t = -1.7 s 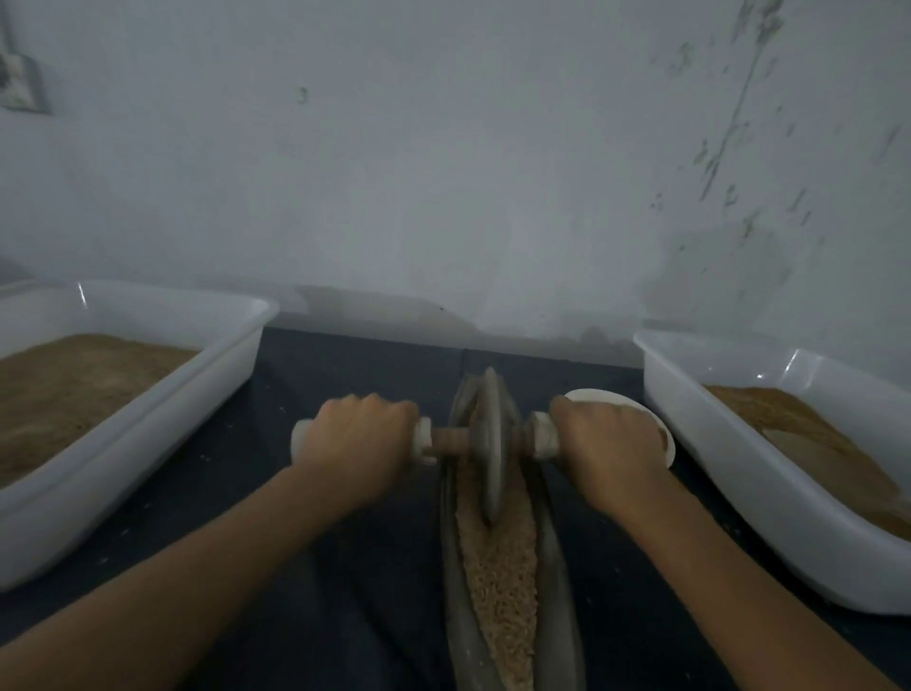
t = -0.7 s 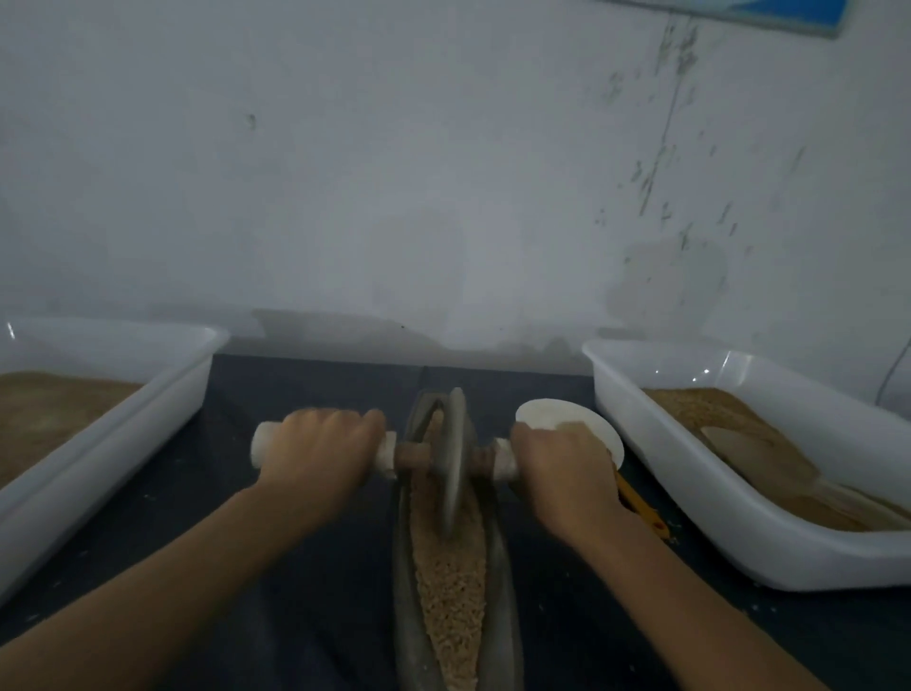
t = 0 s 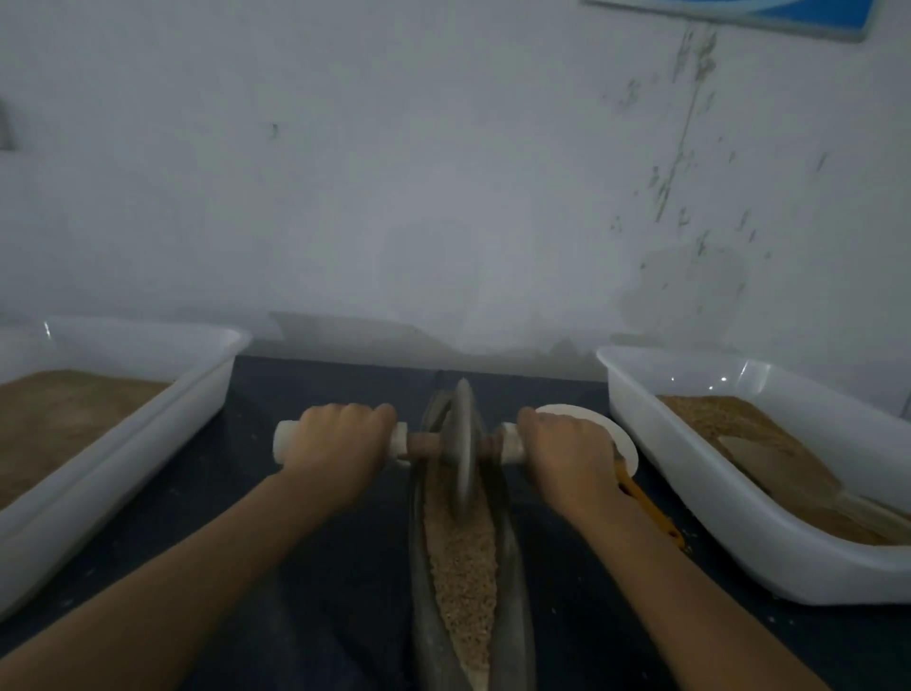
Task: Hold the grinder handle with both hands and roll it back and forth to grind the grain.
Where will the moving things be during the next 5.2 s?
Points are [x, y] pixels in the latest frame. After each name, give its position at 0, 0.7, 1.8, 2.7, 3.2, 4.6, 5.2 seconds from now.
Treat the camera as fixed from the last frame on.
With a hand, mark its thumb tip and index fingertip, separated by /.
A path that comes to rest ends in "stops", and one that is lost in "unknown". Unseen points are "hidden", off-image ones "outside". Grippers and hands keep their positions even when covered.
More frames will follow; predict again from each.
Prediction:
metal grinding wheel with handles: [463, 445] [476, 435] [476, 555] [478, 526] [455, 519] [454, 461] [468, 437]
left hand: [382, 442]/[380, 429] [396, 409]/[397, 401] [340, 570]/[327, 549] [353, 527]/[354, 509] [376, 537]/[352, 521] [383, 458]/[374, 452] [389, 427]/[387, 417]
right hand: [525, 448]/[527, 434] [521, 445]/[531, 439] [595, 603]/[588, 563] [568, 572]/[579, 547] [566, 523]/[556, 502] [528, 461]/[533, 449] [515, 445]/[530, 436]

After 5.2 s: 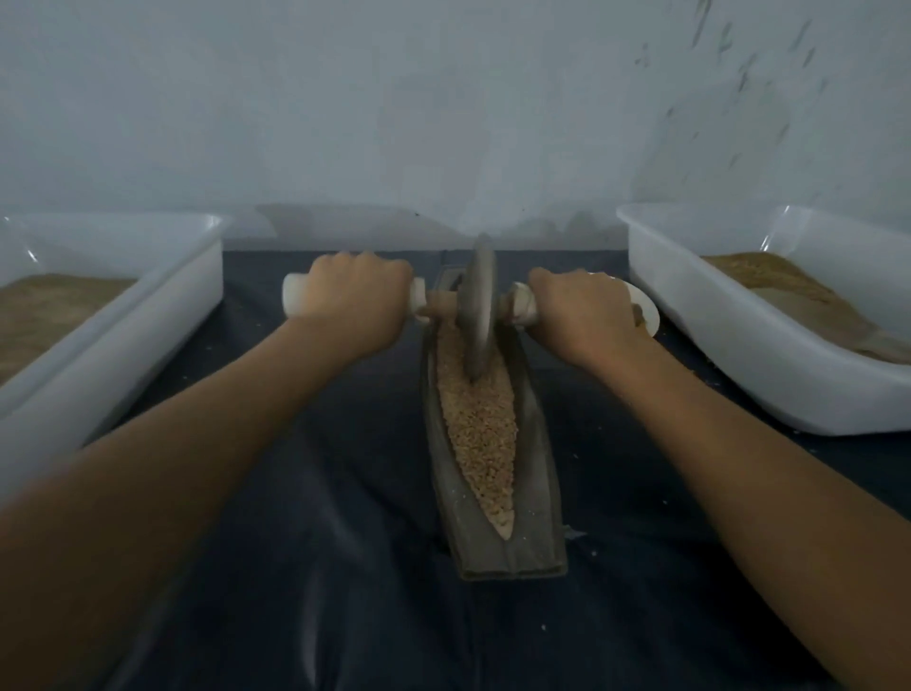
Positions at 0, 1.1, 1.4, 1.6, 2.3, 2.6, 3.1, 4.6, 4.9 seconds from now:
metal grinding wheel with handles: [480, 305] [474, 353] [501, 389] [481, 305] [482, 327] [486, 341] [487, 319] [476, 322] [488, 348]
left hand: [395, 300]/[392, 289] [389, 373]/[381, 350] [380, 402]/[387, 368] [397, 300]/[396, 289] [394, 319]/[394, 308] [393, 339]/[394, 320] [397, 314]/[398, 300] [387, 321]/[388, 306] [386, 346]/[393, 323]
right hand: [529, 311]/[546, 298] [550, 368]/[546, 337] [552, 406]/[571, 384] [524, 308]/[538, 297] [534, 331]/[550, 321] [542, 356]/[549, 336] [536, 325]/[550, 315] [531, 319]/[537, 306] [539, 369]/[547, 347]

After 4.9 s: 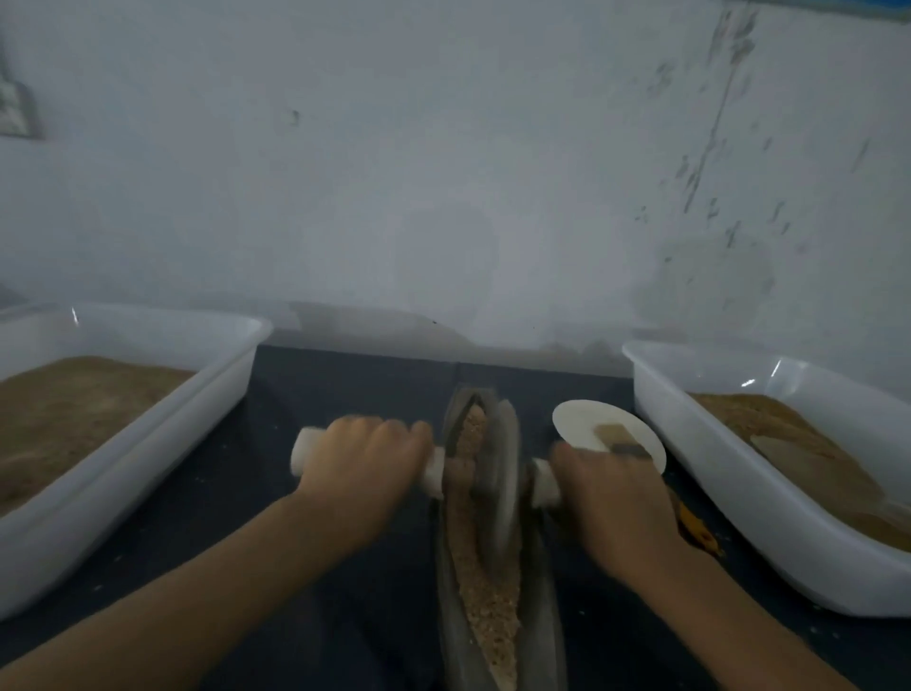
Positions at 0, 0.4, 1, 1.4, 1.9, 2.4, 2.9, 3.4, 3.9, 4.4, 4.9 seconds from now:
metal grinding wheel with handles: [500, 480] [486, 487] [482, 561] [501, 436] [503, 524] [513, 524] [489, 425] [505, 532] [481, 485] [493, 452] [482, 547]
left hand: [400, 469]/[411, 446] [399, 490]/[396, 474] [388, 581]/[374, 563] [407, 423]/[411, 409] [389, 523]/[381, 497] [389, 524]/[389, 495] [407, 426]/[405, 413] [394, 532]/[380, 506] [401, 501]/[388, 480] [420, 434]/[419, 421] [398, 560]/[379, 534]
right hand: [548, 506]/[558, 486] [571, 507]/[562, 476] [610, 586]/[596, 554] [542, 447]/[551, 435] [577, 563]/[573, 527] [574, 557]/[579, 522] [538, 426]/[547, 411] [632, 609]/[615, 558] [598, 529]/[586, 490] [570, 471]/[569, 452] [644, 586]/[628, 560]

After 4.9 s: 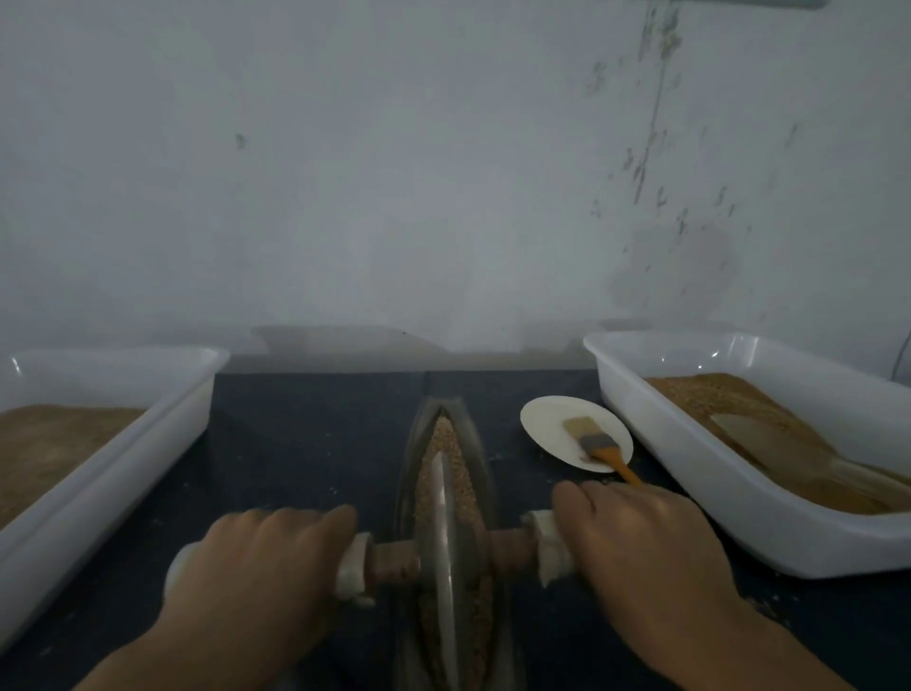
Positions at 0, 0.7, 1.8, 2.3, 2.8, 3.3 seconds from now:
metal grinding wheel with handles: [446, 557] [456, 560] [444, 485] [438, 453] [441, 503] [463, 539]
left hand: [362, 581]/[340, 557] [347, 599]/[351, 557] [362, 509]/[349, 497] [373, 469]/[361, 463] [366, 519]/[350, 507] [334, 611]/[345, 551]
right hand: [609, 575]/[588, 552] [611, 627]/[595, 574] [539, 475]/[532, 455] [525, 441]/[516, 421] [546, 514]/[539, 485] [571, 593]/[561, 544]

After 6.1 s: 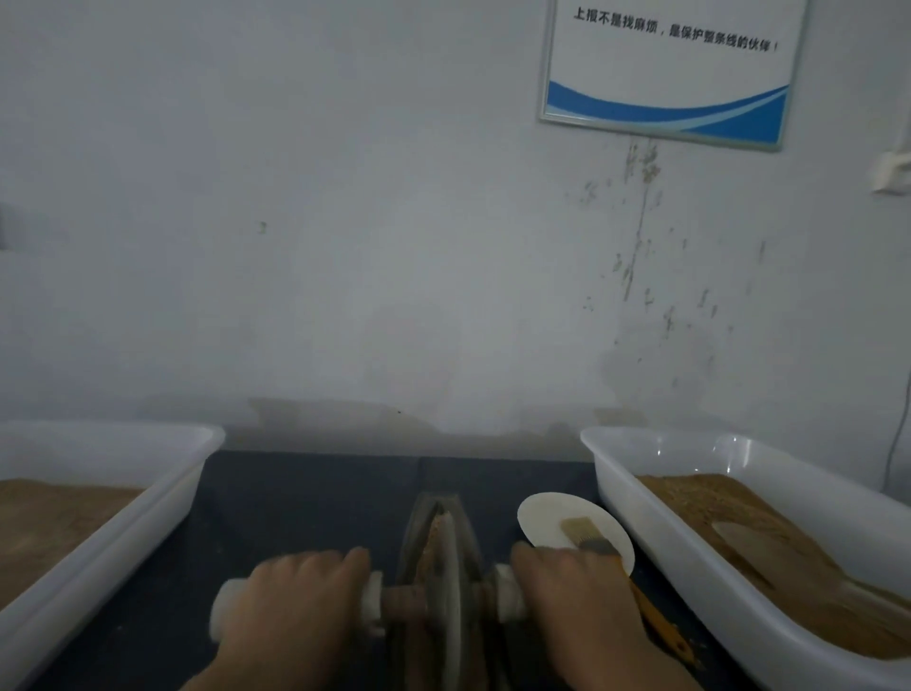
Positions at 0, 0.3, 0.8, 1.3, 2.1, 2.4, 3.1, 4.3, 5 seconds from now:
metal grinding wheel with handles: [447, 600] [440, 606] [450, 584] outside [466, 676] [449, 555] [450, 590] [455, 626] [462, 581]
left hand: [372, 596]/[365, 573] [372, 599]/[365, 575] [362, 586]/[354, 571] [343, 689]/[338, 658] outside/[317, 683] [370, 550]/[366, 542] [361, 585]/[353, 575] [352, 637]/[346, 616] [362, 574]/[362, 560]
right hand: [521, 584]/[514, 572] [522, 621]/[521, 586] [512, 580]/[517, 563] outside/[564, 681] outside [509, 561]/[513, 544] [512, 590]/[520, 577] [514, 633]/[520, 611] [506, 586]/[521, 575]

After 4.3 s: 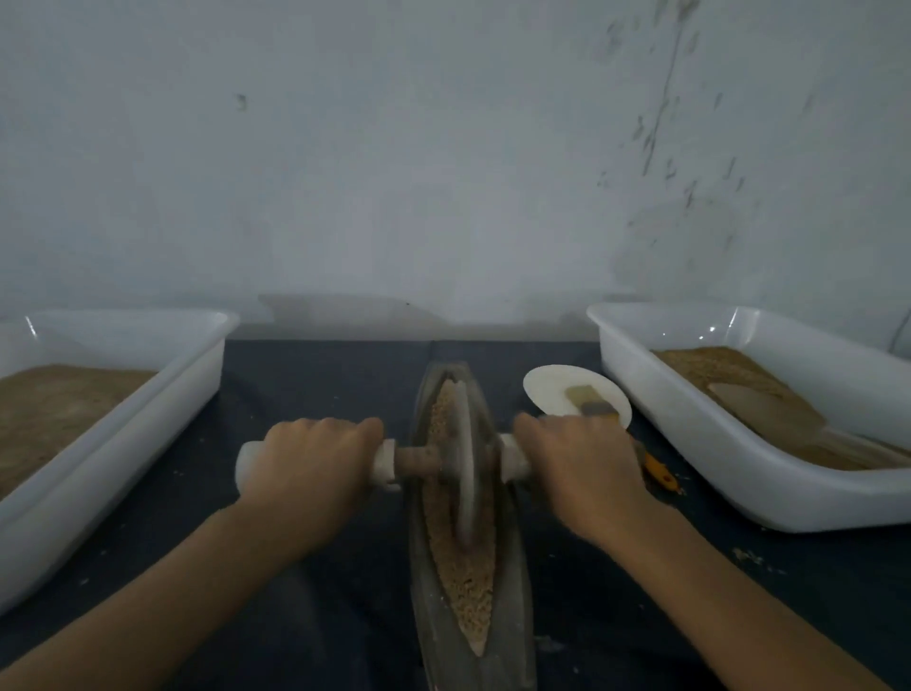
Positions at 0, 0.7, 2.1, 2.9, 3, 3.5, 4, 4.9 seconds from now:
metal grinding wheel with handles: [464, 462] [470, 430] [450, 410] [461, 407] [464, 410] [475, 460] [479, 493] [481, 520]
left hand: [375, 472]/[368, 454] [379, 426]/[378, 412] [383, 410]/[374, 407] [381, 404]/[378, 393] [382, 403]/[382, 391] [368, 465]/[371, 439] [374, 509]/[373, 472] [341, 585]/[353, 527]
right hand: [517, 467]/[522, 449] [510, 435]/[525, 425] [507, 405]/[512, 392] [512, 408]/[516, 391] [513, 411]/[518, 395] [548, 505]/[549, 473] [548, 533]/[547, 494] [586, 566]/[574, 519]

